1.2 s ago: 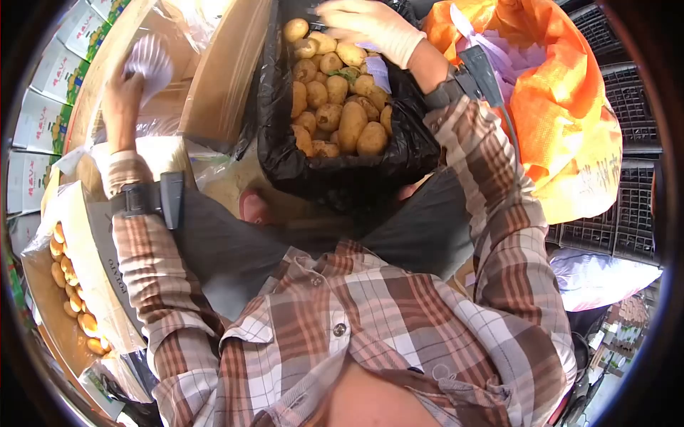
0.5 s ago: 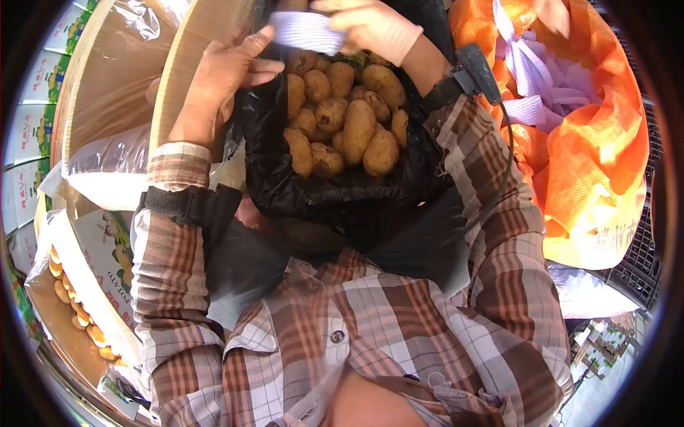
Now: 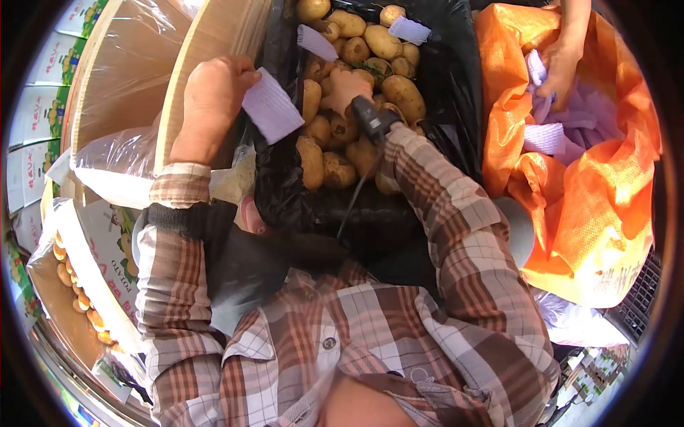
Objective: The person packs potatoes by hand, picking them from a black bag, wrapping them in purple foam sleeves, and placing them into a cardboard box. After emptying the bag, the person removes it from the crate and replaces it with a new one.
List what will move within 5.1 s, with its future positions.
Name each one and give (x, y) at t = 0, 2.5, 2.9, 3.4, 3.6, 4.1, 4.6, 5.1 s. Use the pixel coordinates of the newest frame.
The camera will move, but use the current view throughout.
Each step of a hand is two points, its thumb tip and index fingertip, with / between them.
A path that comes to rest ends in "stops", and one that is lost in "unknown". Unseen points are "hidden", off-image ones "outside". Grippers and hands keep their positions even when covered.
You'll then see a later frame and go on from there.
potato: (336, 90) (259, 92) hidden hidden hidden hidden hidden hidden
bunch of purple foam sleeves: hidden hidden hidden hidden hidden (543, 120) (571, 104) (387, 140)
left hand: (260, 68)/(253, 70) (254, 84)/(243, 46) (85, 348)/(75, 304) unknown
right hand: (325, 100)/(339, 80) (312, 146)/(299, 136) (536, 81)/(547, 76) (530, 129)/(555, 108) (528, 127)/(555, 108) (544, 124)/(545, 120) (576, 95)/(578, 86) (365, 155)/(362, 132)

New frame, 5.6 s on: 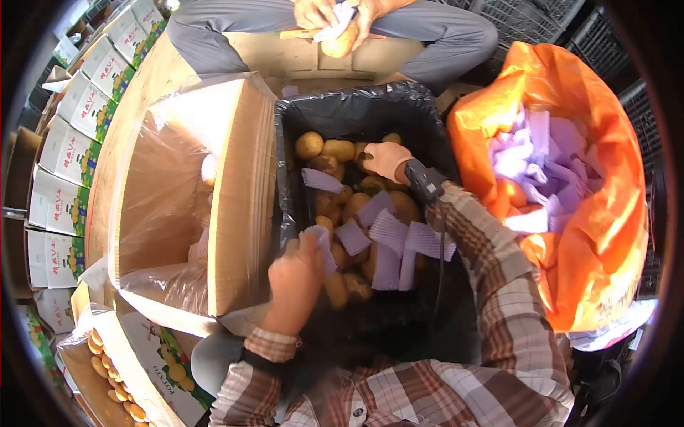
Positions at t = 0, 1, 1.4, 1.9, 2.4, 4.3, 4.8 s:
purple foam sleeve: (321, 248) (296, 207) (317, 210) (177, 295) (91, 350) (271, 199) (367, 252)
potato: (367, 159) (304, 242) (320, 247) (324, 264) (113, 364) hidden hidden
small potato: hidden hidden (400, 202) (309, 233) (94, 372) hidden hidden
long potato: hidden hidden hidden hidden hidden (306, 209) (327, 299)
left hand: (318, 252)/(311, 238) (301, 232)/(294, 214) (306, 223)/(313, 216) (282, 233)/(326, 217) (92, 389)/(95, 355) (308, 227)/(300, 191) (282, 325)/(313, 266)
right hand: (375, 171)/(375, 159) (339, 174)/(343, 166) (386, 183)/(396, 171) (299, 218)/(300, 209) (352, 222)/(348, 229) (358, 198)/(340, 192) (412, 206)/(377, 215)

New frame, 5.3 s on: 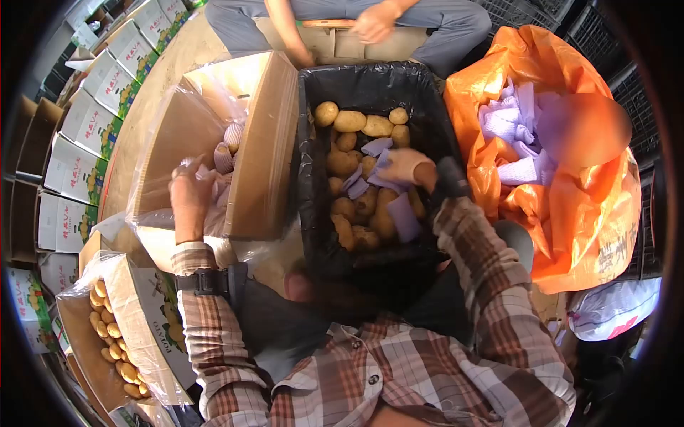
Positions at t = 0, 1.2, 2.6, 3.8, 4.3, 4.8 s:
purple foam sleeve: (385, 173) (314, 140) (339, 139) hidden hidden hidden
potato with dark spots: (343, 231) (343, 235) (314, 164) hidden hidden hidden
purple foam sleeve: hidden hidden hidden (327, 158) (316, 121) (343, 125)
potato: hidden hidden hidden (363, 203) (338, 146) (322, 167)
left hand: (212, 173)/(202, 154) (305, 144)/(303, 136) (273, 164)/(309, 160) (315, 150)/(308, 152) (335, 158)/(323, 132) (290, 148)/(315, 143)
right hand: (386, 172)/(384, 157) (335, 219)/(341, 203) (364, 117)/(348, 120) (355, 205)/(354, 193) (352, 121)/(338, 142) (356, 116)/(342, 115)

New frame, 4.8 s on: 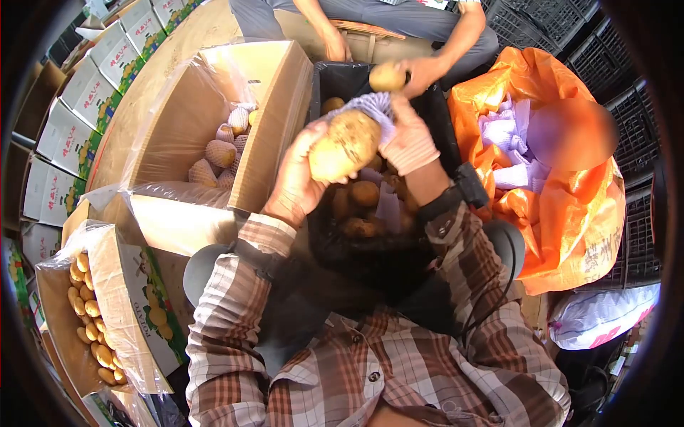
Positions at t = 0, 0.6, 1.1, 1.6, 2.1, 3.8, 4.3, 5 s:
purple foam sleeve: (369, 110) (221, 132) hidden hidden hidden hidden hidden hidden
potato: (344, 146) (223, 137) hidden hidden hidden hidden hidden hidden
purple foam sleeve: hidden (391, 204) (349, 146) (316, 160) (297, 151) (355, 141) (385, 115) (218, 144)
small potato: hidden (402, 162) (400, 163) (398, 164) (324, 147) hidden hidden hidden
potato: hidden hidden hidden hidden hidden (368, 154) (369, 136) (220, 147)
left hand: (320, 122)/(340, 123) (281, 124)/(271, 105) (341, 132)/(334, 127) (308, 141)/(299, 135) (313, 148)/(322, 138) (380, 158)/(368, 143) (346, 119)/(358, 122) (257, 117)/(253, 119)
right hand: (381, 103)/(367, 101) (385, 199)/(394, 194) (382, 172)/(381, 164) (388, 178)/(387, 170) (352, 124)/(338, 124) (384, 137)/(379, 153) (402, 109)/(387, 108) (454, 214)/(453, 200)

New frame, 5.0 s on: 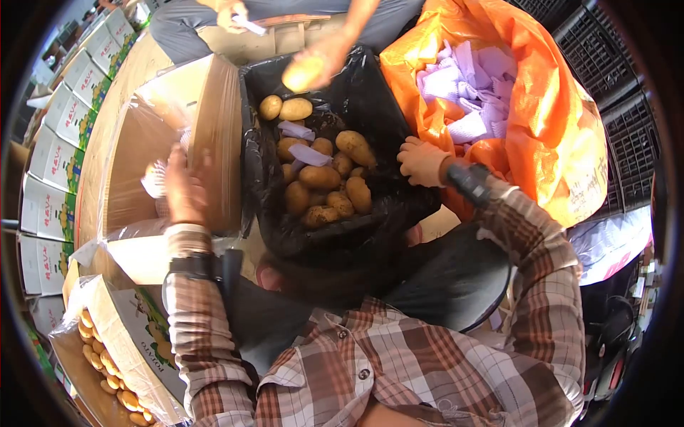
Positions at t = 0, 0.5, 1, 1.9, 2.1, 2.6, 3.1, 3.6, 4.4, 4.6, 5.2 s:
purple foam sleeve: (310, 156) (310, 156) (310, 156) (310, 156) (311, 153) (295, 130) (269, 146) (266, 132) (296, 84) (216, 123) (165, 165)
large potato: hidden hidden hidden hidden hidden hidden (365, 169) (330, 136) (272, 120) (197, 124) (164, 167)
left hand: (182, 144)/(183, 146) (384, 249)/(388, 235) (380, 241)/(382, 225) (283, 141)/(279, 137) (279, 138)/(275, 131) (278, 126)/(276, 128) (252, 136)/(242, 129) (246, 125)/(238, 126) (229, 126)/(240, 113) (187, 126)/(168, 109) (270, 134)/(272, 115)
right hand: (411, 182)/(407, 167) (457, 197)/(457, 191) (472, 122)/(467, 105) (357, 169)/(368, 161) (325, 157)/(326, 149) (302, 117)/(298, 120) (343, 162)/(347, 153) (317, 120)/(319, 118) (294, 78)/(284, 83) (238, 145)/(230, 141) (290, 136)/(295, 134)

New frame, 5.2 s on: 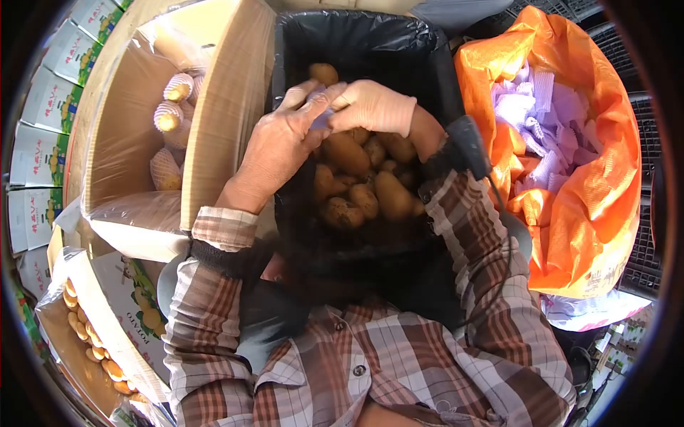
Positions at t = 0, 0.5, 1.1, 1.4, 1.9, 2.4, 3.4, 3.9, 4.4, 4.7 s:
purple foam sleeve: (321, 109) (285, 148) (301, 122) (334, 106) (373, 89) (179, 90) (163, 122) stops
potato: (364, 201) (366, 205) (366, 201) (348, 151) (327, 134) (178, 98) (161, 126) stops
purple foam sleeve: hidden hidden hidden hidden hidden (519, 108) (340, 104) (329, 116) (370, 120) (328, 124)
large long potato: (393, 197) (393, 197) (393, 197) (393, 197) (393, 197) (393, 197) (393, 197) (368, 131) (365, 159) (311, 163)
left hand: (318, 122)/(326, 97) (283, 123)/(278, 117) (286, 129)/(278, 124) (332, 155)/(331, 128) (306, 165)/(303, 129) (176, 118)/(155, 88) (328, 113)/(321, 112) (352, 124)/(342, 115) (311, 184)/(359, 148) (292, 163)/(288, 112)
right hand: (338, 121)/(343, 119) (361, 205)/(357, 195) (368, 219)/(366, 205) (367, 139)/(357, 137) (446, 117)/(414, 109) (511, 113)/(516, 85) (372, 181)/(390, 171) (387, 119)/(379, 103) (400, 116)/(373, 101) (357, 190)/(349, 173)

